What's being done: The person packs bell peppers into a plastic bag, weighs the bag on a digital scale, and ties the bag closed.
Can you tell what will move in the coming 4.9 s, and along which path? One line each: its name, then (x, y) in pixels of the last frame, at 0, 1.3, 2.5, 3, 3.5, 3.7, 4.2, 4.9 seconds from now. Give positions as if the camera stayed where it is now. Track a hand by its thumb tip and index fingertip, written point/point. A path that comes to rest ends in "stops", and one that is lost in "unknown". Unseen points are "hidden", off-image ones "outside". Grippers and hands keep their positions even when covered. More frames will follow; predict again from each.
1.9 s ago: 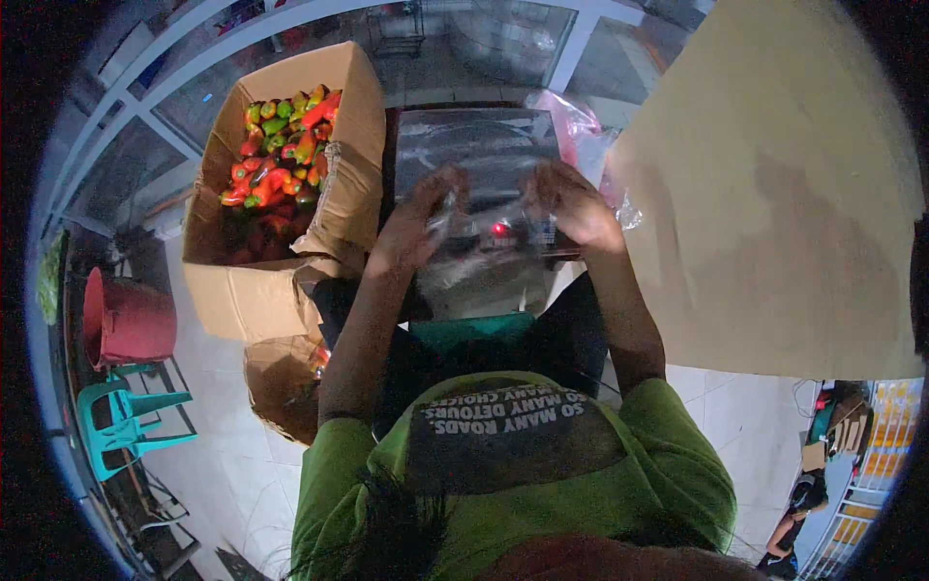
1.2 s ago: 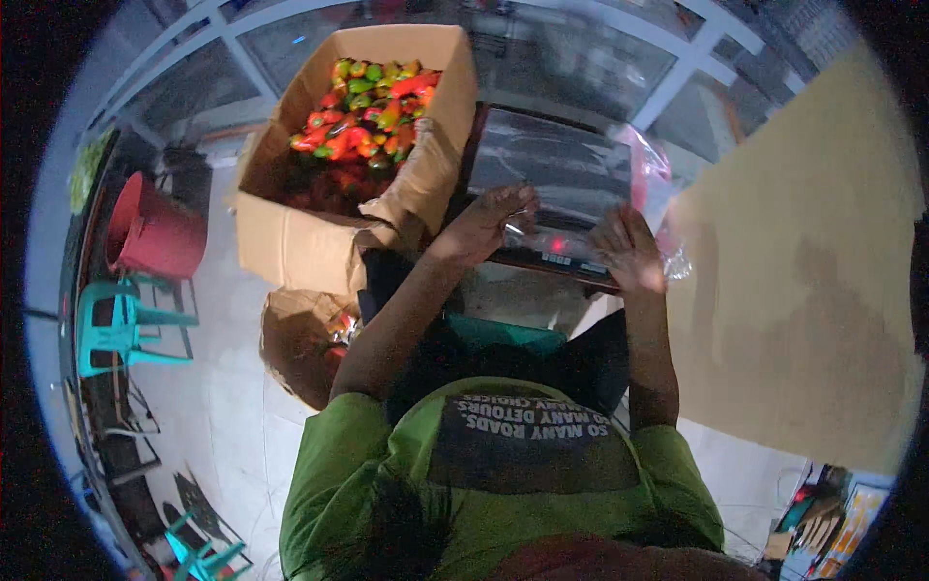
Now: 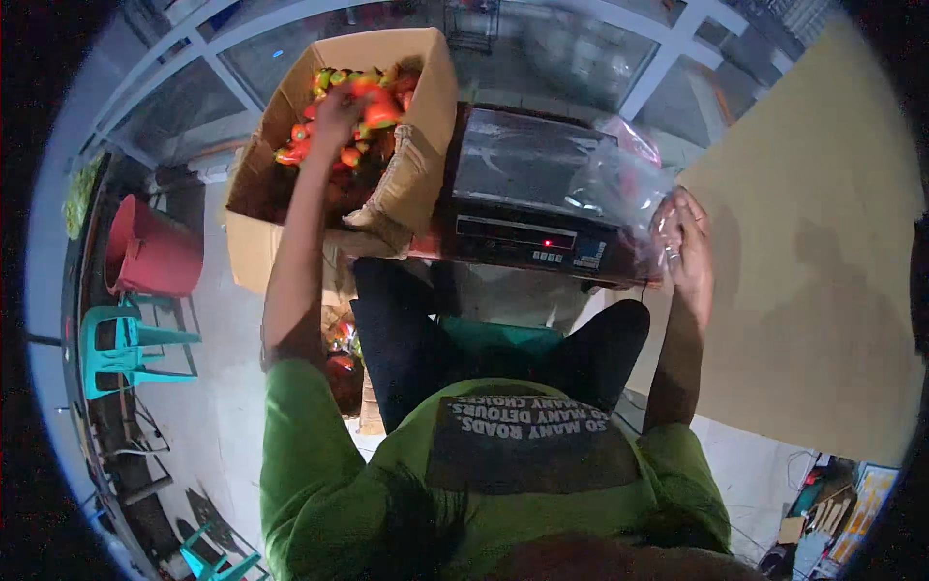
clear plastic bag: (624, 193) (599, 175) (595, 166) (657, 177) (681, 156) (698, 160) (708, 174) (635, 176)
orange-red bell pepper: (380, 112) (560, 168) stops
green bell pepper: hidden hidden hidden hidden (526, 120) (523, 157) (532, 162) (542, 162)
slim red bell pepper: hidden hidden hidden hidden (509, 118) (511, 122) (515, 133) (523, 154)
left hand: (371, 95)/(362, 88) (347, 80)/(338, 76) (360, 104)/(351, 101) (413, 94)/(409, 88) (538, 134)/(528, 115) (536, 171)/(511, 146) (545, 170)/(515, 143) (461, 140)/(462, 119)
right hand: (679, 197)/(669, 205) (650, 172)/(643, 184) (643, 167)/(636, 183) (713, 179)/(702, 192) (740, 180)/(724, 189) (759, 194)/(738, 203) (762, 205)/(743, 210) (659, 211)/(653, 209)

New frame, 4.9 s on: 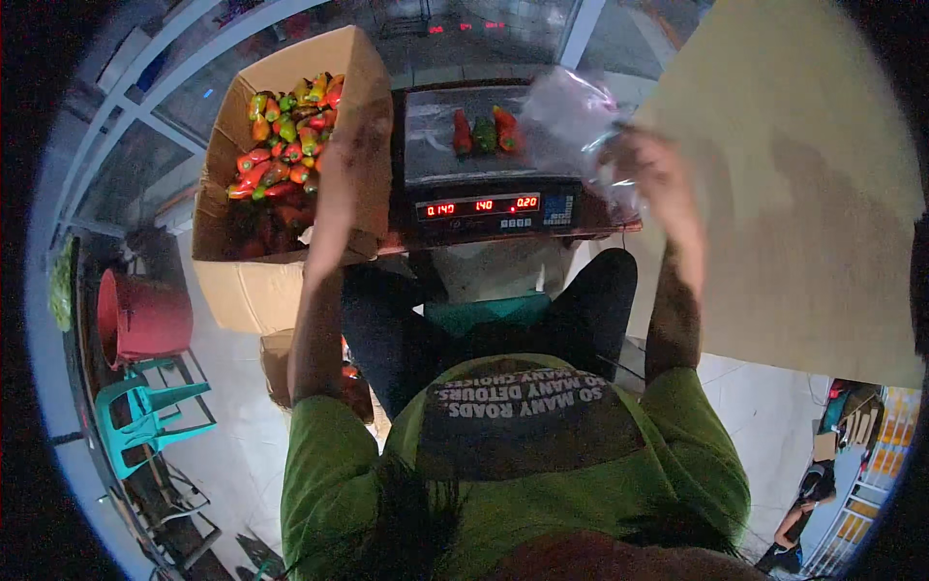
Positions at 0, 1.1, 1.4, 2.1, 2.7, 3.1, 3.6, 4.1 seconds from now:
clear plastic bag: (578, 123) (442, 245) (438, 228) (435, 206) (446, 195) (466, 176) (462, 175) (476, 171)
orange-red bell pepper: (508, 131) hidden hidden (515, 134) (472, 177) (489, 223) (464, 213) (484, 185)
left hand: (389, 132)/(387, 109) (421, 232)/(426, 221) (431, 223)/(420, 200) (415, 199)/(402, 185) (432, 178)/(427, 171) (473, 192)/(471, 172) (449, 181)/(438, 166) (460, 207)/(449, 180)
right hand: (613, 155)/(606, 154) (506, 154)/(464, 124) (529, 162)/(486, 124) (524, 147)/(504, 119) (464, 193)/(463, 158) (474, 201)/(469, 191) (457, 232)/(448, 198) (499, 158)/(485, 154)

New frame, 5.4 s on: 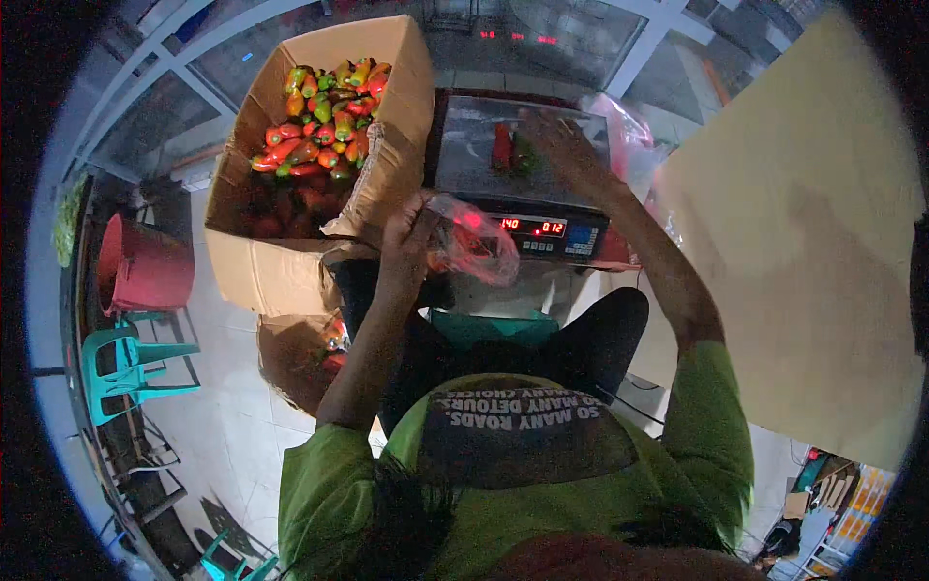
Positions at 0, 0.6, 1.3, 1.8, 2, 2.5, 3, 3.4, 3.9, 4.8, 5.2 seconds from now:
clear plastic bag: (473, 243) (458, 214) (477, 213) (477, 225) (467, 226) (477, 227) (478, 221) (463, 238) (436, 196) (502, 186) (515, 179)
orange-red bell pepper: (462, 247) (466, 227) (477, 233) (481, 239) (482, 241) (485, 246) (470, 243) (457, 240) (438, 237) (472, 260) (499, 249)
green bell pepper: (524, 154) (508, 166) (521, 230) (487, 223) (476, 239) (474, 214) (469, 246) (443, 282) (400, 239) (452, 272) (462, 251)
slim red bell pepper: (502, 148) (492, 153) (508, 191) hidden hidden hidden hidden hidden hidden hidden hidden
left hand: (435, 210)/(449, 205) (422, 180)/(437, 181) (466, 170)/(465, 170) (453, 180)/(460, 173) (450, 191)/(454, 181) (451, 193)/(451, 189) (473, 177)/(477, 182) (465, 181)/(479, 191) (401, 156)/(417, 150) (472, 121)/(478, 120) (504, 121)/(498, 107)
right hand: (545, 151)/(529, 125) (518, 180)/(495, 140) (512, 241)/(519, 165) (499, 245)/(481, 218) (490, 266)/(472, 231) (476, 224)/(469, 204) (479, 250)/(469, 225) (468, 276)/(451, 248) (483, 202)/(486, 179) (563, 120)/(590, 45) (512, 158)/(514, 139)

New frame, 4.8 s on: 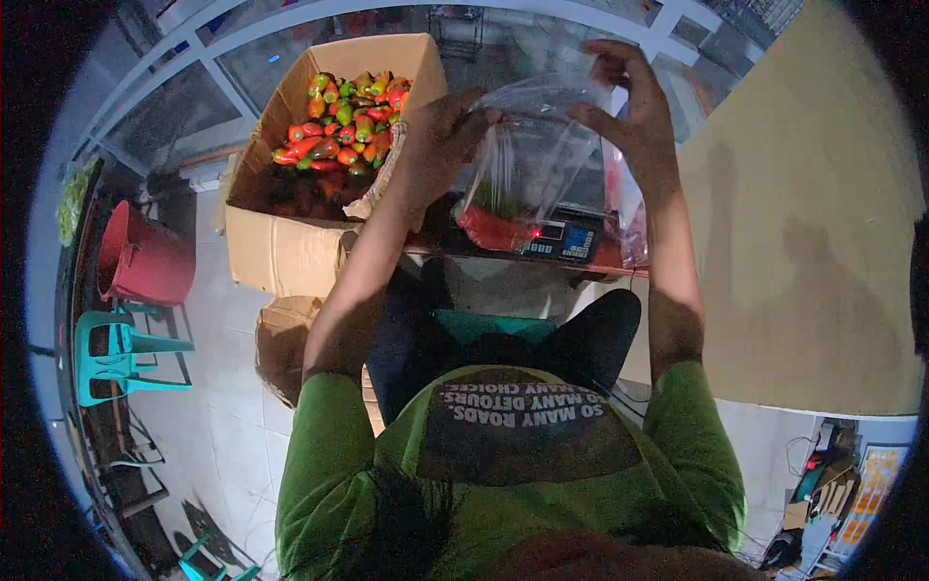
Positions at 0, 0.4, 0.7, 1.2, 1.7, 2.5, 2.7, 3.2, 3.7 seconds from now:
clear plastic bag: (520, 167) (529, 167) (528, 154) (524, 160) (529, 168) (517, 165) (518, 165) (549, 184) (547, 172)
orange-red bell pepper: (491, 231) (512, 227) (505, 217) (545, 217) (517, 226) (511, 222) (510, 222) (521, 239) (529, 226)
green bell pepper: (495, 198) (493, 196) (491, 185) (518, 216) hidden hidden hidden hidden hidden
left hand: (497, 113)/(499, 116) (525, 111)/(518, 102) (509, 84)/(507, 81) (547, 169)/(544, 150) (542, 153)/(556, 164) (518, 154)/(526, 179) (520, 152)/(526, 169) (539, 181)/(539, 204) (545, 168)/(560, 174)
right hand: (571, 112)/(592, 54) (525, 152)/(525, 138) (537, 139)/(532, 131) (550, 103)/(553, 97) (555, 84)/(564, 65) (621, 41)/(613, 31) (579, 109)/(574, 98) (568, 128)/(558, 111) (560, 172)/(547, 152)

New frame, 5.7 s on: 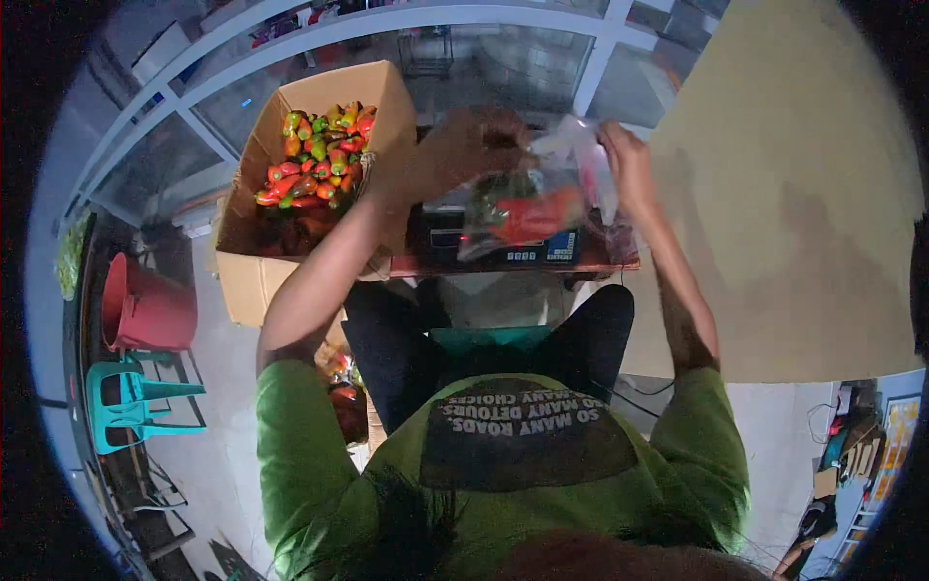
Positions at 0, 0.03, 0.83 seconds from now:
clear plastic bag: (530, 200) (536, 195) (524, 177)
orange-red bell pepper: (528, 227) (540, 224) (529, 182)
right hand: (602, 143)/(603, 141) (596, 136)/(597, 135) (582, 154)/(580, 148)

